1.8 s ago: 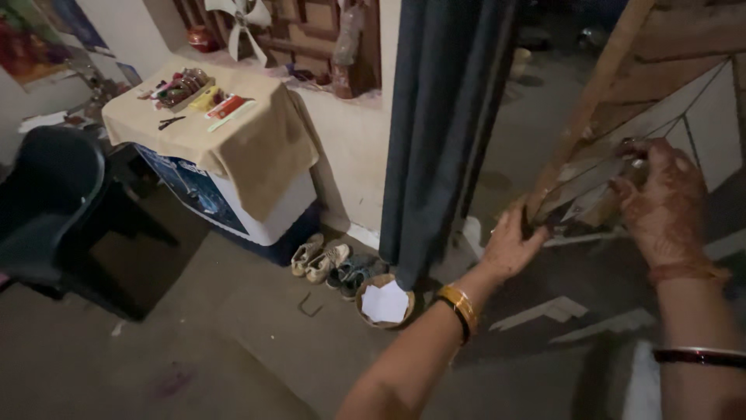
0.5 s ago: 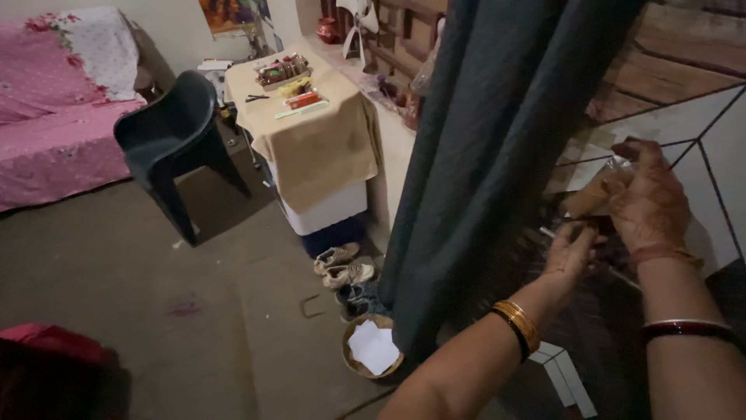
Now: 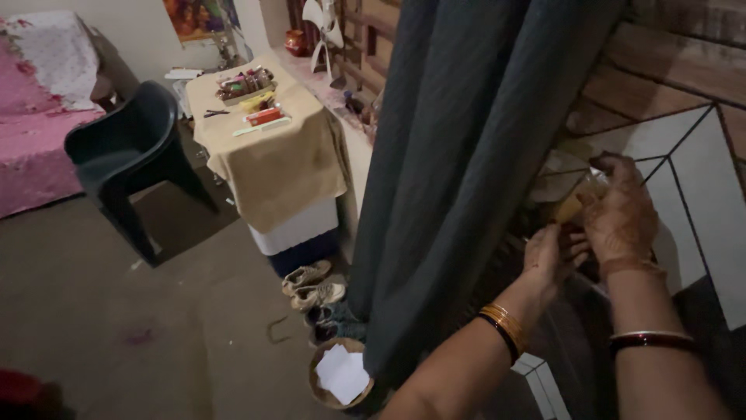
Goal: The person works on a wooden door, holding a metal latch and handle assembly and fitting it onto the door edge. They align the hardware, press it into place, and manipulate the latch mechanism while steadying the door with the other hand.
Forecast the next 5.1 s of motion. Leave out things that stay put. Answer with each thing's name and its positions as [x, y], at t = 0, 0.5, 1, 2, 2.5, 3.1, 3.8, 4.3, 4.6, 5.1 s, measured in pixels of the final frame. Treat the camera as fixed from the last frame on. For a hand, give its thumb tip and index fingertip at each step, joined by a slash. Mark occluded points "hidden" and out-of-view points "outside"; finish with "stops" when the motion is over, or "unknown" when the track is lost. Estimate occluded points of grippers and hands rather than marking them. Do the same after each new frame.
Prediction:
wooden door with chevron pattern: [659, 216] [684, 199] [688, 199] [698, 200] [682, 204] [659, 221] [633, 314] outside outside hidden
metal sliding door bolt: [577, 273] [588, 256] [590, 253] [596, 251] [591, 255] [565, 272] outside stops
left hand: [557, 219]/[568, 224] [572, 215]/[581, 219] [575, 212]/[579, 218] [584, 212]/[588, 216] [581, 219]/[584, 224] [546, 239]/[547, 241] [466, 266]/[454, 272] outside/[444, 368] outside outside
right hand: [585, 193]/[601, 162] [609, 178]/[616, 160] [616, 199]/[631, 187] [622, 196]/[643, 175] [618, 193]/[641, 173] [590, 199]/[604, 172] [535, 290]/[568, 256] outside outside unknown

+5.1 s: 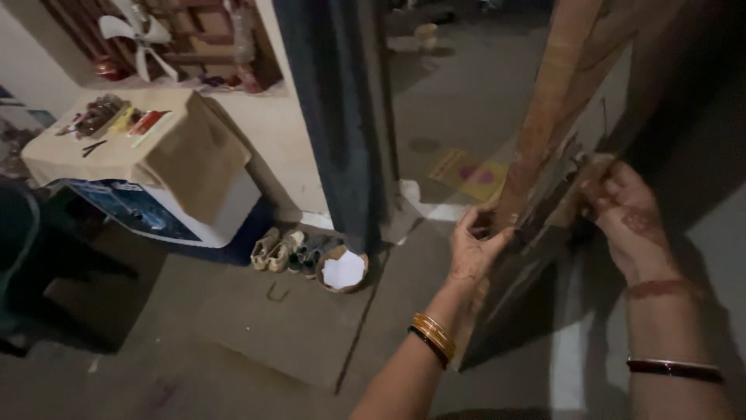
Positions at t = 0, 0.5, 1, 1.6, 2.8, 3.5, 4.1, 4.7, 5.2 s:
wooden door with chevron pattern: [571, 175] [732, 222] outside outside [565, 165] [483, 122] [447, 83] [422, 43] [421, 38]
metal sliding door bolt: [460, 173] [460, 173] [460, 173] [460, 173] [460, 173] [460, 173] [460, 173] [405, 85] [406, 77]
left hand: [515, 230]/[500, 210] [652, 308]/[639, 272] outside outside [532, 256]/[505, 230] [419, 176]/[406, 157] [395, 139]/[374, 140] [386, 72]/[382, 81] [386, 64]/[391, 76]
right hand: [589, 189]/[588, 174] [718, 280]/outside outside outside [583, 211]/[603, 190] [468, 125]/[458, 108] [413, 81]/[400, 65] [385, 54]/[375, 36] [388, 41]/[384, 25]

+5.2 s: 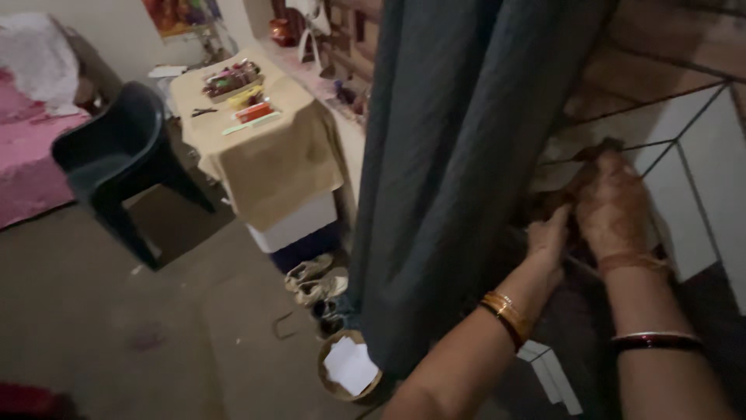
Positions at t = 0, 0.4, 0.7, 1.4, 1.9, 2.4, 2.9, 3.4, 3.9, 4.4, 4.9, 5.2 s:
wooden door with chevron pattern: [664, 210] [683, 195] [690, 184] [689, 192] [695, 185] [673, 184] [644, 224] [653, 325] outside outside hidden hidden
metal sliding door bolt: [580, 267] [589, 247] [591, 237] [595, 233] [588, 237] [575, 251] [563, 286] [557, 354] outside stops
left hand: [568, 205]/[565, 218] [575, 190]/[580, 192] [583, 185]/[588, 188] [590, 185]/[595, 191] [589, 182]/[594, 183] [572, 203]/[564, 212] [559, 235]/[552, 232] [525, 306]/[522, 298] outside/[477, 377] outside unknown
right hand: [593, 186]/[604, 159] [603, 185]/[605, 153] [610, 172]/[619, 145] [616, 179]/[619, 176] [621, 179]/[619, 184] [587, 180]/[601, 151] [560, 223]/[567, 190] [576, 305]/[574, 257] outside outside unknown

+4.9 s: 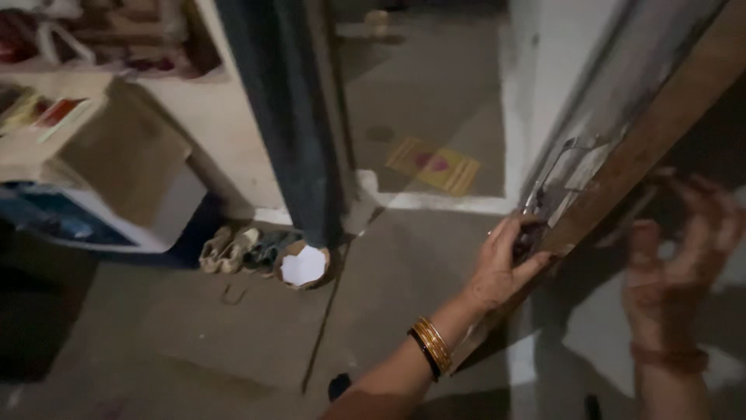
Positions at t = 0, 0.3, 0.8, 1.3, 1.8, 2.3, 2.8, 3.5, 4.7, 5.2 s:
wooden door with chevron pattern: [589, 175] [661, 194] [704, 205] [727, 198] [699, 195] [655, 195] [693, 208] [691, 229] [703, 175] [719, 173]
metal sliding door bolt: [390, 130] [390, 130] [390, 130] [390, 130] [390, 130] [390, 130] [390, 130] [586, 243] [572, 242] [571, 245]
left hand: [551, 256]/[541, 217] [634, 296]/[613, 228] [683, 325]/[657, 261] [670, 316]/[652, 273] [608, 300]/[599, 271] [561, 289]/[555, 265] [564, 283]/[537, 260] [604, 288]/[574, 272] [592, 219]/[590, 216] [595, 222]/[595, 221]
right hand: [625, 220]/[670, 185] [647, 251]/[740, 228] outside [737, 275]/outside [669, 273]/[744, 265] [668, 241]/[691, 229] [678, 217]/[710, 179] [650, 203]/[662, 193] [636, 195]/[646, 167] [647, 195]/[652, 172]

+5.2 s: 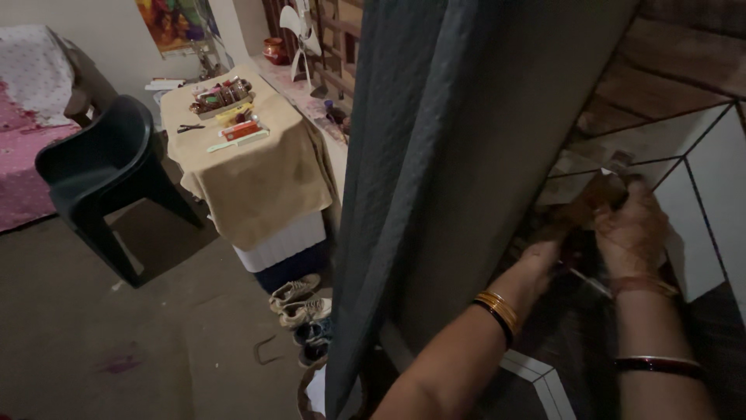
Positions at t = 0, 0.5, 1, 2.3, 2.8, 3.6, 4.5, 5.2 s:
wooden door with chevron pattern: [670, 222] [676, 217] [683, 216] [700, 235] [723, 297] outside outside hidden
metal sliding door bolt: [580, 275] [584, 274] [586, 271] [589, 282] [598, 322] outside stops
left hand: [571, 219]/[581, 231] [571, 214]/[577, 222] [579, 216]/[584, 219] [592, 231]/[599, 242] [595, 281]/[603, 290] [593, 409]/[562, 346] outside outside
right hand: [606, 209]/[621, 198] [609, 213]/[622, 195] [614, 211]/[624, 203] [618, 209]/[640, 191] [638, 251]/[684, 239] outside unknown

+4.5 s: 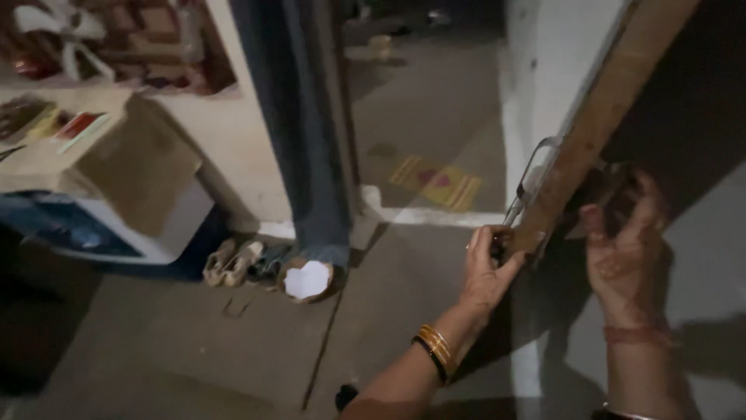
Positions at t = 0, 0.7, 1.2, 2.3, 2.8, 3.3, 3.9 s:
wooden door with chevron pattern: [565, 169] [659, 201] [659, 205] [498, 159] [466, 133] [447, 111] [425, 98]
metal sliding door bolt: [410, 167] [410, 167] [410, 167] [410, 167] [410, 167] [410, 167] [376, 98]
left hand: [526, 255]/[509, 232] [636, 311]/[604, 256] [605, 304]/[579, 261] [436, 235]/[423, 226] [388, 199]/[379, 188] [384, 194]/[374, 187] [370, 133]/[371, 132]
right hand: [603, 203]/[640, 169] [696, 263]/outside [704, 240]/[726, 213] [498, 173]/[498, 141] [438, 140]/[450, 109] [407, 106]/[416, 93] [379, 97]/[384, 86]

